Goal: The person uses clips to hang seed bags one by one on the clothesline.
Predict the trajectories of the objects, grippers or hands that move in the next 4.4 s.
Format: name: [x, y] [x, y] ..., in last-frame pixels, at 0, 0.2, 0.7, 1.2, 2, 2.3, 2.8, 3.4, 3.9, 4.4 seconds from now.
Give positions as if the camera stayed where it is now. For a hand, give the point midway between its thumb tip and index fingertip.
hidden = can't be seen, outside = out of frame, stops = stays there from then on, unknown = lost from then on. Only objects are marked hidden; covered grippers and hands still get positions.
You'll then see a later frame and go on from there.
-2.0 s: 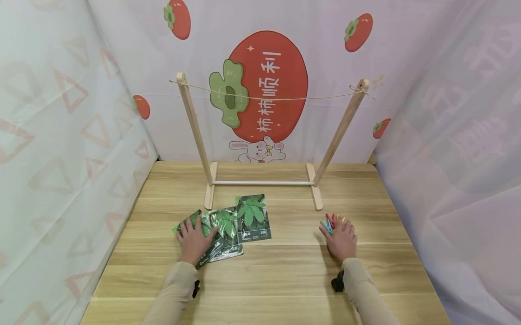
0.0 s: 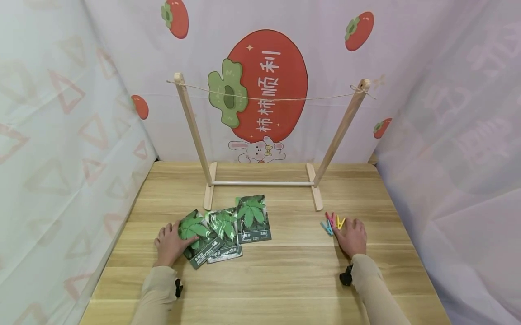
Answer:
green seed bag: [196, 238] [194, 238] [193, 237] [191, 238] [184, 240] [184, 239] [184, 240] [183, 242] [182, 239] [180, 232]
yellow clip: [340, 223] [341, 222] [340, 221] [341, 219] [341, 219] [341, 220] [342, 219] [344, 217] [347, 216] [343, 212]
left hand: [187, 230] [184, 232] [183, 231] [181, 230] [173, 231] [177, 232] [171, 229] [167, 230] [168, 227] [165, 221]
right hand: [343, 225] [342, 223] [342, 220] [342, 219] [342, 219] [343, 218] [344, 218] [344, 217] [345, 214] [342, 211]

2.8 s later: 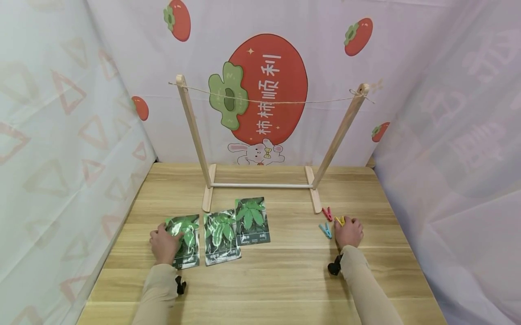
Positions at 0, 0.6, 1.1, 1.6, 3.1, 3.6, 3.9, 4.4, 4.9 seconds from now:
green seed bag: [183, 242] [182, 244] [181, 241] [179, 234] [193, 204] [196, 193] [197, 187] [198, 176] [198, 168]
yellow clip: [341, 221] [343, 219] [345, 218] [341, 215] [334, 190] [329, 181] [327, 174] [322, 164] [317, 154]
left hand: [170, 231] [166, 231] [166, 228] [164, 223] [178, 193] [182, 182] [182, 175] [182, 164] [183, 156]
right hand: [343, 220] [343, 219] [344, 216] [340, 214] [335, 189] [330, 179] [328, 173] [322, 163] [318, 152]

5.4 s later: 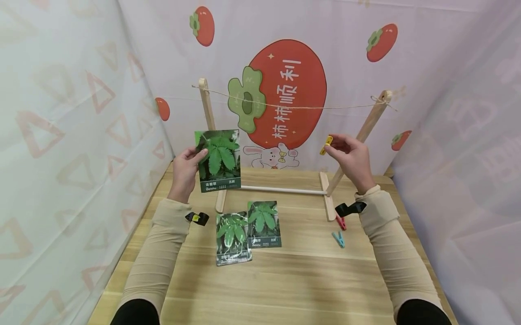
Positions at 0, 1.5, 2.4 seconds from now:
green seed bag: [218, 161] [232, 141] [235, 138]
yellow clip: [326, 145] [283, 104] [251, 90]
left hand: [204, 148] [217, 128] [220, 124]
right hand: [328, 141] [284, 99] [250, 83]

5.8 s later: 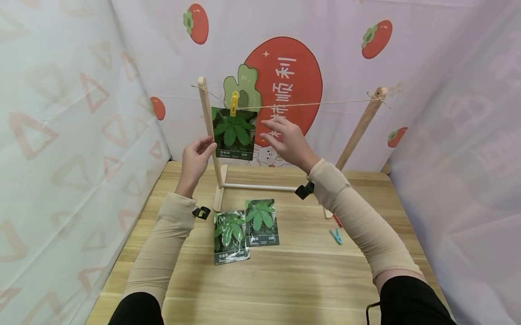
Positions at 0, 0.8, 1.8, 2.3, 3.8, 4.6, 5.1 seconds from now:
left hand: [213, 139] [223, 159] [227, 190] [225, 201] [220, 217] [219, 222] [216, 222]
right hand: [261, 129] [274, 157] [294, 194] [309, 207] [336, 231] stops

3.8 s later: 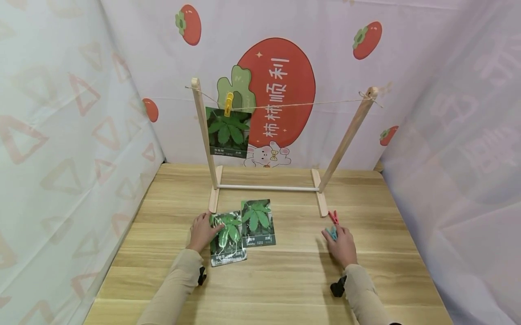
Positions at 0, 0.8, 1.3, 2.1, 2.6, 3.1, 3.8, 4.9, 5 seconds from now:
green seed bag: [228, 238] [227, 240] [224, 243] [217, 239] [217, 232] [218, 224] [218, 211] [223, 195] [224, 192]
blue clip: [332, 234] [331, 232] [332, 230] [333, 230] [332, 224] [330, 215] [336, 198] [344, 173] [342, 172]
left hand: [216, 219] [215, 223] [212, 224] [207, 222] [206, 214] [204, 205] [203, 192] [208, 176] [209, 174]
right hand: [331, 229] [330, 232] [330, 230] [330, 229] [329, 223] [328, 214] [335, 198] [344, 170] [343, 168]

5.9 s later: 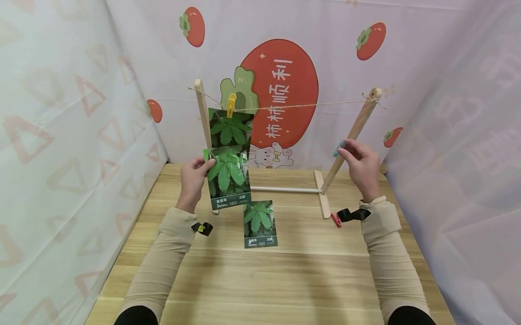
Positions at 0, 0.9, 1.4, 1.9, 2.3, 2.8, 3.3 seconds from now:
green seed bag: [227, 177] [235, 159] [244, 155] [259, 153] [269, 151] [278, 144] [278, 142]
blue clip: [339, 149] [328, 125] [321, 113] [305, 102] [291, 97] [282, 101] [280, 108]
left hand: [212, 159] [217, 143] [229, 138] [244, 135] [255, 132] [263, 125] [265, 123]
right hand: [341, 145] [330, 120] [324, 106] [309, 91] [293, 86] [282, 90] [279, 98]

